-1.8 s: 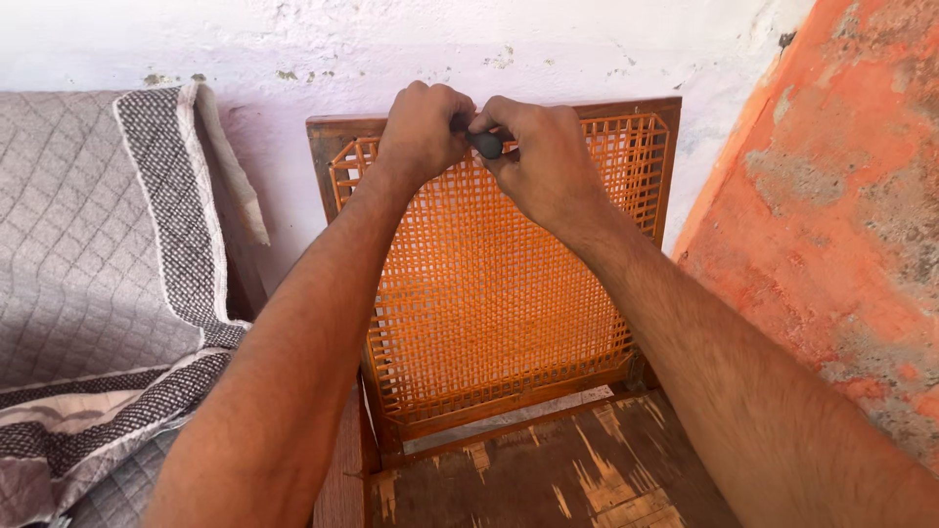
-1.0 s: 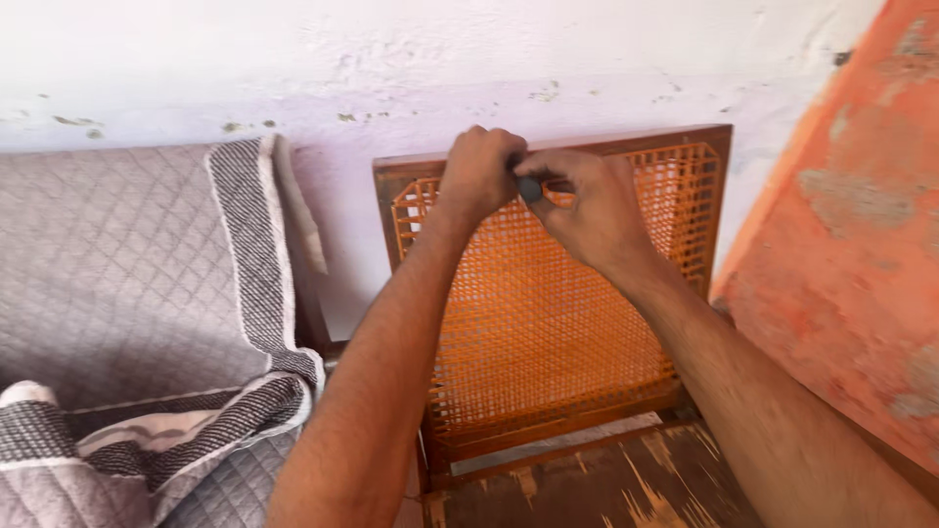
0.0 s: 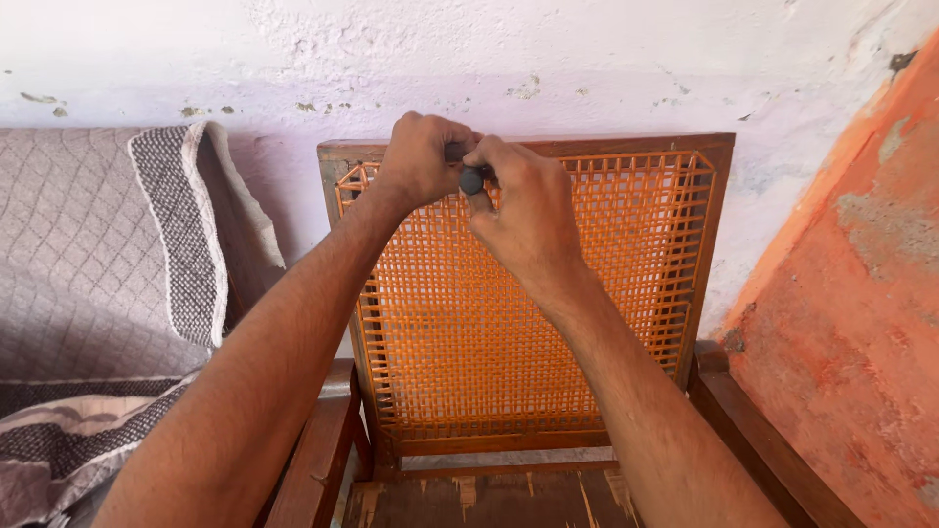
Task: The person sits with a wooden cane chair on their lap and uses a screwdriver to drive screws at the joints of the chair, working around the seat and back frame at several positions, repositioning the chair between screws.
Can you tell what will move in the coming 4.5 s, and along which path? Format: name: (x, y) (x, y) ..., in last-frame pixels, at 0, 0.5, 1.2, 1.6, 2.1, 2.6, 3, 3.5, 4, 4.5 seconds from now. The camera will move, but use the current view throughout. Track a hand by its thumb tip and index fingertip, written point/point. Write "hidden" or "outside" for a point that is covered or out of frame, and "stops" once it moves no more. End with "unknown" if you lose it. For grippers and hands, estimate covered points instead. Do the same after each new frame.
black-handled screwdriver: (468, 176) (473, 167) (502, 146) (475, 189) (476, 159) (483, 157) (481, 153) (462, 154) (475, 146) (455, 155)
left hand: (473, 168)/(477, 151) (489, 164)/(483, 156) (496, 164)/(499, 145) (486, 160)/(496, 150) (475, 170)/(485, 156) (483, 165)/(494, 150) (481, 163)/(492, 146) (473, 163)/(479, 150) (485, 164)/(494, 150) (482, 157)/(491, 150)
right hand: (468, 185)/(470, 165) (473, 177)/(478, 152) (487, 153)/(515, 94) (476, 194)/(479, 168) (482, 178)/(474, 135) (475, 170)/(475, 127) (474, 163)/(480, 119) (468, 154)/(459, 115) (499, 154)/(476, 98) (480, 174)/(464, 139)

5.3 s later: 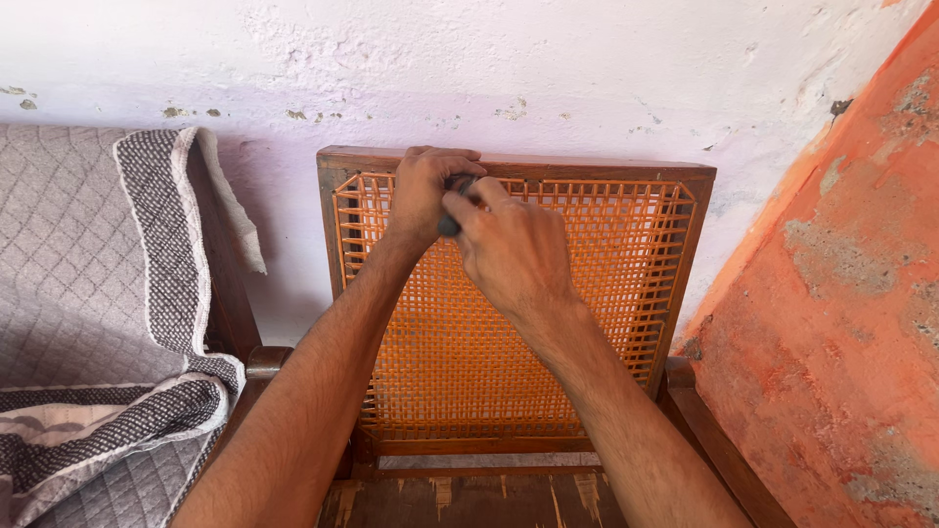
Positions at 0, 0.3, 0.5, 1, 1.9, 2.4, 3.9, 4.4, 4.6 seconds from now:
black-handled screwdriver: (453, 210) (475, 198) (462, 190) (467, 183) (621, 203) (748, 298) (705, 348) (700, 348) (688, 339)
left hand: (470, 181)/(478, 174) (470, 178)/(481, 171) (478, 180)/(480, 176) (468, 180)/(479, 174) (583, 182)/(588, 177) (679, 284)/(677, 280) (657, 326)/(653, 310) (646, 323)/(654, 309) (636, 320)/(654, 305)
right hand: (460, 231)/(456, 200) (456, 204)/(497, 207) (461, 207)/(466, 169) (477, 190)/(516, 182) (610, 217)/(619, 187) (738, 303)/(751, 287) (701, 355)/(719, 351) (697, 354)/(709, 352) (678, 330)/(697, 344)

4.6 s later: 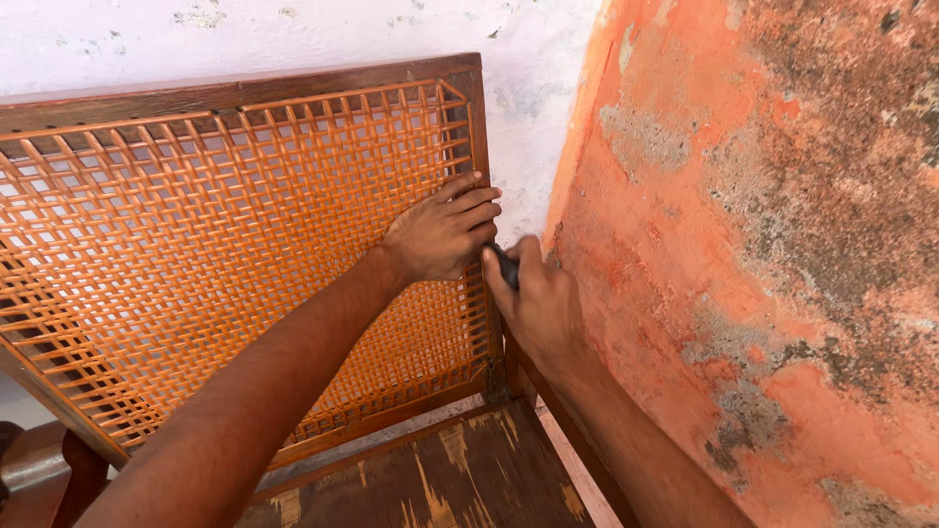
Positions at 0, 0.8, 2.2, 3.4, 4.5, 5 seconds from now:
black-handled screwdriver: (503, 263) (478, 273) (507, 253) (509, 238) (509, 255) (507, 241)
left hand: (465, 252)/(479, 230) (470, 258)/(482, 221) (481, 234)/(488, 212) stops
right hand: (490, 255)/(513, 265) (470, 272)/(479, 260) (506, 272)/(499, 247) (513, 249)/(506, 225) (508, 280)/(503, 253) (520, 250)/(509, 241)

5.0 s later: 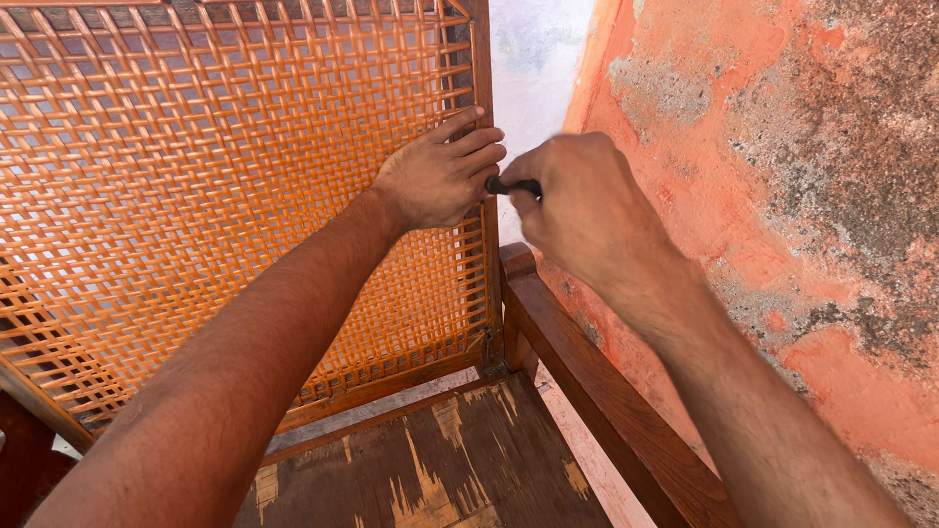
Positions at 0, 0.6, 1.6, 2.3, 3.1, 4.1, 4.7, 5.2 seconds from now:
black-handled screwdriver: (512, 186) (516, 188) (495, 191) (499, 199) (524, 200) (516, 247) (452, 335) (377, 379)
left hand: (485, 194)/(485, 171) (491, 205)/(482, 173) (486, 194)/(491, 169) (486, 202)/(485, 173) (501, 209)/(511, 183) (482, 258)/(489, 235) (419, 336)/(430, 321) (350, 381)/(368, 364)
right hand: (526, 196)/(513, 187) (548, 198)/(525, 180) (507, 197)/(520, 197) (486, 231)/(539, 225) (503, 211)/(511, 181) (497, 265)/(494, 234) (444, 352)/(431, 314) (367, 399)/(357, 368)

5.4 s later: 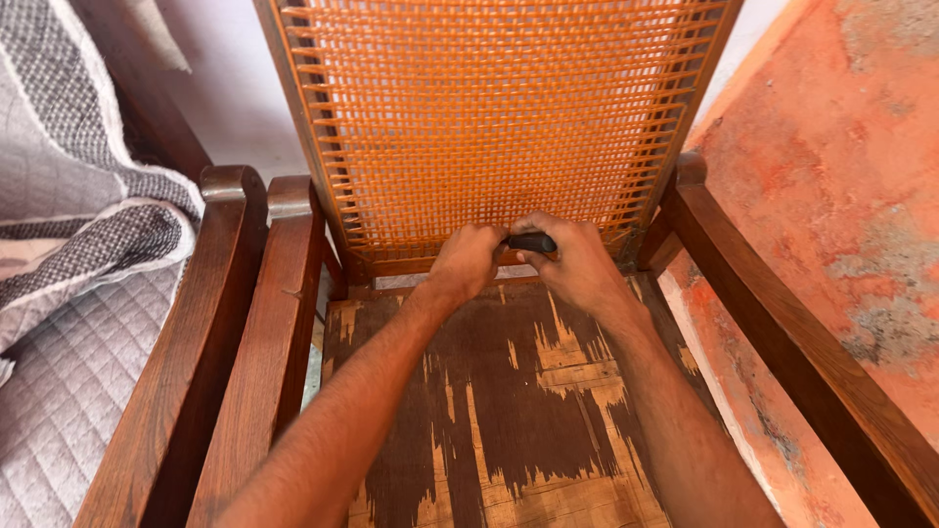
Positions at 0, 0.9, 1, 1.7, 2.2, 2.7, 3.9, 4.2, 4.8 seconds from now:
black-handled screwdriver: (528, 242) (471, 267) (471, 268) (472, 273) (467, 274) (468, 270) (480, 278) (478, 276) (473, 272)
left hand: (500, 249)/(503, 245) (467, 294)/(468, 284) (466, 294)/(468, 285) (464, 300)/(467, 290) stops
right hand: (519, 258)/(515, 232) (470, 278)/(469, 238) (469, 282)/(469, 236) (467, 284)/(473, 261) (467, 289)/(469, 264) (461, 286)/(462, 254) (466, 288)/(467, 249) (457, 283)/(470, 247) (469, 290)/(471, 265)

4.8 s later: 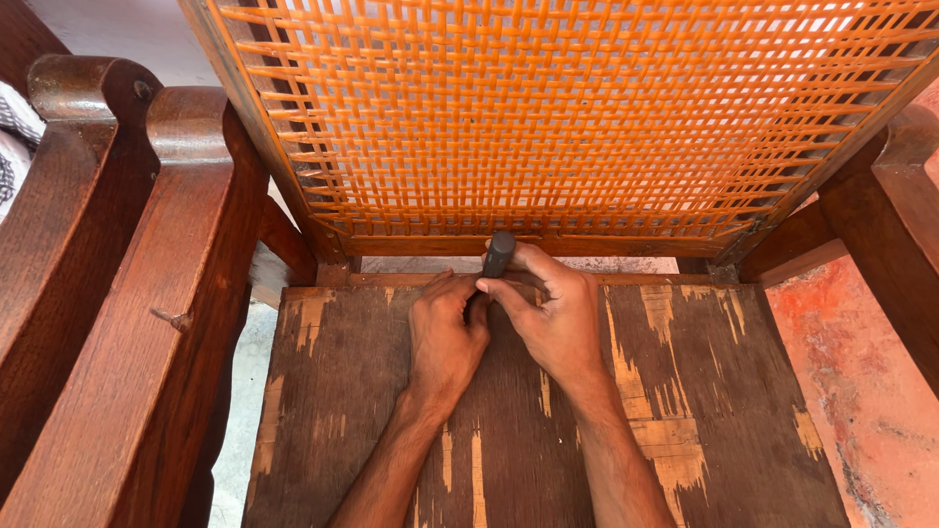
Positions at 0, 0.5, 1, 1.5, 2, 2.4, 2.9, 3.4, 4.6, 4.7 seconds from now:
right hand: (487, 284)/(494, 247) (488, 281)/(493, 239) (492, 284)/(489, 237) (496, 287)/(490, 236) (474, 293)/(485, 256) (474, 287)/(488, 250) (485, 284)/(486, 243) (488, 292)/(485, 237) (474, 294)/(479, 241) (486, 290)/(477, 238)

